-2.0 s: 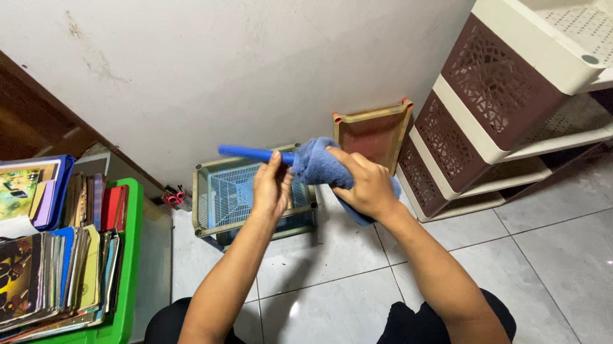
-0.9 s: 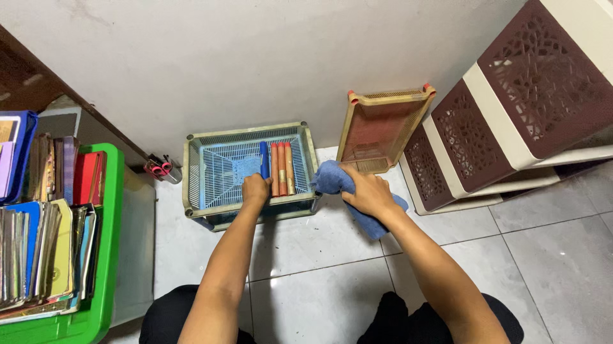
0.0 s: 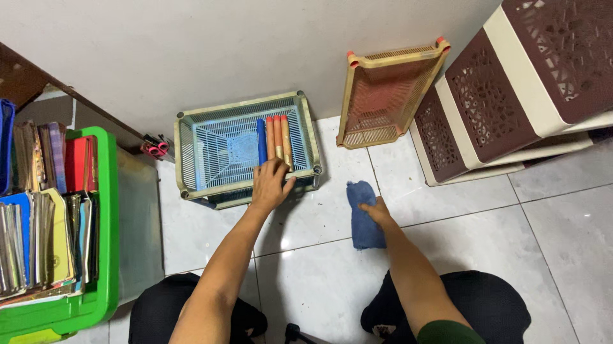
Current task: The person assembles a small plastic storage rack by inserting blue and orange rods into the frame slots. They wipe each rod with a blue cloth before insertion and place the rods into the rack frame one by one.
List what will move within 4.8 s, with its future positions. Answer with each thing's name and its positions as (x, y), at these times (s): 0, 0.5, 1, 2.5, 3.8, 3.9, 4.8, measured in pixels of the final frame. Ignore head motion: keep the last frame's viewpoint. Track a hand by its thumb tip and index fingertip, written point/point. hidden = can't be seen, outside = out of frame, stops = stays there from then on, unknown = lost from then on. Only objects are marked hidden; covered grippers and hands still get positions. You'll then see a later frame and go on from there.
blue cloth: (365, 215) (375, 213) (376, 216) (378, 223) stops
blue plastic basket rack: (246, 151) (246, 151) (246, 151) (246, 151) (246, 151) (246, 151) (251, 163)
orange plastic rod: (286, 142) (286, 142) (286, 142) (294, 150) (319, 96) (323, 87) (316, 113)
left hand: (294, 179)/(287, 166) (293, 182)/(293, 170) (294, 183)/(293, 172) (300, 194)/(299, 184) (303, 171)/(300, 167) (297, 155)/(295, 154) (321, 200)/(309, 182)
right hand: (357, 203)/(368, 199) (368, 202)/(377, 198) (363, 216)/(377, 189) (295, 173)/(294, 168) (321, 74)/(326, 66) (327, 65)/(332, 57) (312, 86)/(317, 77)

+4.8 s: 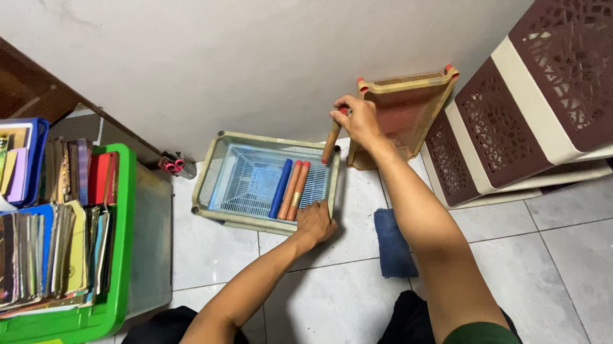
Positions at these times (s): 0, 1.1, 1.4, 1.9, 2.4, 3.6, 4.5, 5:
blue plastic rod: (281, 188) hidden hidden (271, 211) (260, 209) (302, 183) (325, 173) (359, 175)
blue plastic basket rack: (268, 183) (274, 189) (274, 189) (270, 209) (302, 234) (274, 186) (267, 179) (267, 179)
orange plastic rod: (333, 137) (325, 145) (374, 181) (353, 192) (367, 177) (348, 207) (350, 181) (371, 174)
orange plastic rod: (299, 190) (291, 181) (271, 171) (276, 178) (278, 195) (284, 212) (309, 194) (344, 191)
orange plastic rod: (289, 189) (285, 177) (265, 170) (271, 166) (273, 165) (287, 169) (328, 174) (348, 177)
left hand: (335, 222)/(323, 204) (287, 196)/(277, 180) (283, 183)/(265, 176) (288, 182)/(273, 171) (283, 182)/(270, 161) (309, 182)/(309, 173) (332, 175)/(334, 170) (357, 180)/(361, 174)
right hand: (330, 112)/(336, 104) (319, 149)/(319, 139) (358, 189)/(334, 181) (324, 217)/(322, 203) (317, 195)/(326, 176) (321, 181)/(329, 191) (326, 156)/(323, 154) (340, 169)/(339, 152)

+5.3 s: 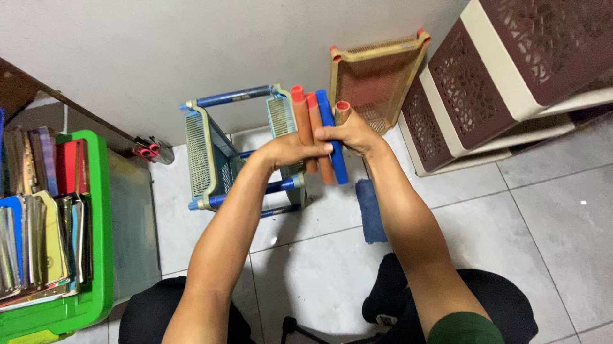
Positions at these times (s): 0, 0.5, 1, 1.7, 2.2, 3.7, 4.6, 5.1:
blue plastic rod: (332, 137) (345, 115) (331, 171) (315, 193) stops
blue plastic basket rack: (244, 153) (244, 153) (235, 146) (233, 141) (232, 141) (232, 148) stops
orange plastic rod: (343, 124) (354, 116) (341, 176) (322, 199) (334, 200) (326, 160) (325, 166) (325, 167)
orange plastic rod: (304, 129) (320, 113) (319, 173) (301, 187) stops
orange plastic rod: (320, 138) (332, 125) (323, 172) (309, 194) stops
left hand: (329, 149)/(329, 149) (326, 129)/(312, 154) (300, 176)/(300, 136) (288, 180)/(290, 142) (289, 181)/(291, 142) (292, 183)/(272, 158) (291, 184)/(278, 148) (294, 185)/(279, 150)
right hand: (316, 133)/(312, 117) (342, 119)/(323, 98) (319, 163)/(324, 162) (307, 182)/(313, 183) (318, 184)/(320, 185) (355, 151)/(351, 147) (350, 161)/(345, 153) (340, 175)/(342, 166)

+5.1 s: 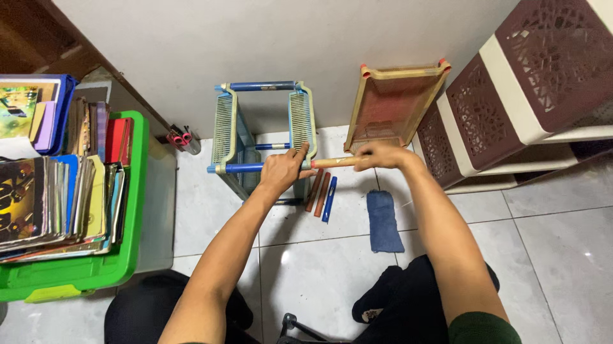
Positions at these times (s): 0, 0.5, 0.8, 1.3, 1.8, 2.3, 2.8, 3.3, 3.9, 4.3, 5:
blue plastic basket rack: (262, 141) (262, 140) (263, 139) (263, 138) (262, 133) (263, 128) (261, 132) (260, 134) (257, 132) (256, 136) (256, 145)
orange plastic rod: (345, 161) (342, 160) (340, 161) (340, 159) (341, 142) stops
orange plastic rod: (314, 191) (314, 191) (314, 191) (314, 191) (314, 191) (314, 191) (314, 191) (315, 190) (313, 190) (324, 167) (338, 96)
left hand: (315, 175)/(306, 142) (315, 173)/(306, 141) (314, 171)/(306, 140) (313, 171)/(304, 141) (316, 167)/(304, 140) (312, 134)/(300, 128) (303, 106)/(296, 97) (301, 87)/(294, 75) (303, 87)/(293, 76) (304, 89)/(292, 77) (309, 104)/(295, 90)
right hand: (358, 171)/(358, 165) (345, 162)/(351, 160) (342, 157)/(348, 159) (339, 153)/(348, 158) (378, 162)/(383, 137) (324, 194)/(323, 194) (310, 205)/(309, 197) (314, 196)/(314, 168) (307, 181)/(310, 173) (322, 155)/(319, 169) (342, 99)/(338, 88)

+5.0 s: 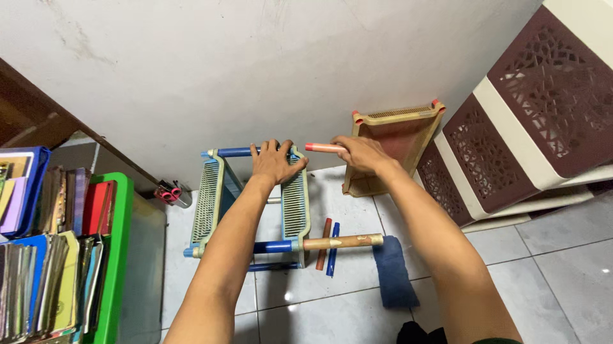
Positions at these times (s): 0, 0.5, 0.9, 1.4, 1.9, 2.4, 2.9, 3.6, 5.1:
blue plastic basket rack: (251, 208) (251, 209) (251, 209) (251, 210) (250, 211) (251, 210) (250, 210) (241, 219) (249, 240)
orange plastic rod: (343, 242) (343, 242) (343, 242) (343, 242) (343, 242) (343, 242) (343, 242) (334, 267) (318, 199)
orange plastic rod: (337, 148) (340, 150) (334, 150) (333, 150) (332, 151) (332, 151) (331, 150) (325, 154) (314, 136)
left hand: (306, 162)/(291, 146) (310, 166)/(290, 143) (309, 164)/(291, 145) (309, 165)/(291, 145) (310, 166)/(294, 148) (310, 166)/(293, 148) (309, 165)/(293, 148) (307, 171)/(290, 154) (282, 177)/(279, 177)
right hand: (341, 155)/(336, 143) (339, 157)/(342, 151) (331, 156)/(334, 150) (329, 157)/(332, 152) (327, 158)/(329, 154) (328, 155)/(330, 152) (330, 153)/(329, 151) (320, 161)/(324, 156) (290, 247)/(296, 246)

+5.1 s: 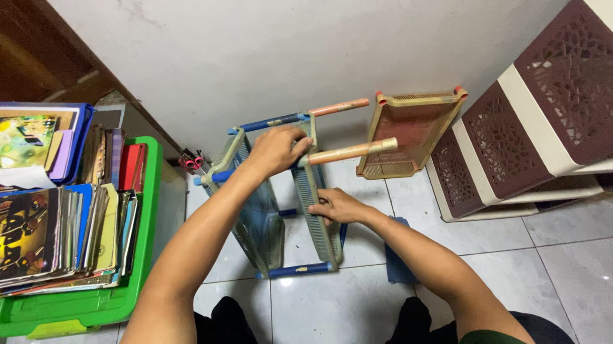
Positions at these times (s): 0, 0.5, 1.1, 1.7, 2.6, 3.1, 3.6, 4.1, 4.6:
blue plastic basket rack: (273, 199) (281, 209) (280, 208) (281, 207) (266, 208) (263, 195) (265, 178) (266, 165) (266, 165)
orange plastic rod: (352, 151) (376, 111) (363, 103) (346, 98) (329, 142) (333, 154) (341, 160) (339, 172) (339, 172)
orange plastic rod: (339, 107) (376, 145) (367, 165) (360, 172) (351, 210) (345, 217) (347, 222) (329, 232) (329, 232)
left hand: (310, 141)/(305, 142) (324, 172)/(320, 144) (334, 194)/(325, 164) (325, 148)/(312, 143) (313, 144)/(291, 137) (302, 134)/(284, 131) (324, 153)/(300, 121) (315, 149)/(303, 134) (314, 151)/(304, 136)
right hand: (309, 209)/(313, 209) (322, 170)/(321, 177) (325, 139)/(318, 153) (343, 236)/(331, 212) (307, 163)/(305, 167) (305, 162)/(300, 162) (318, 177)/(309, 179) (357, 224)/(352, 225) (328, 227)/(330, 221)

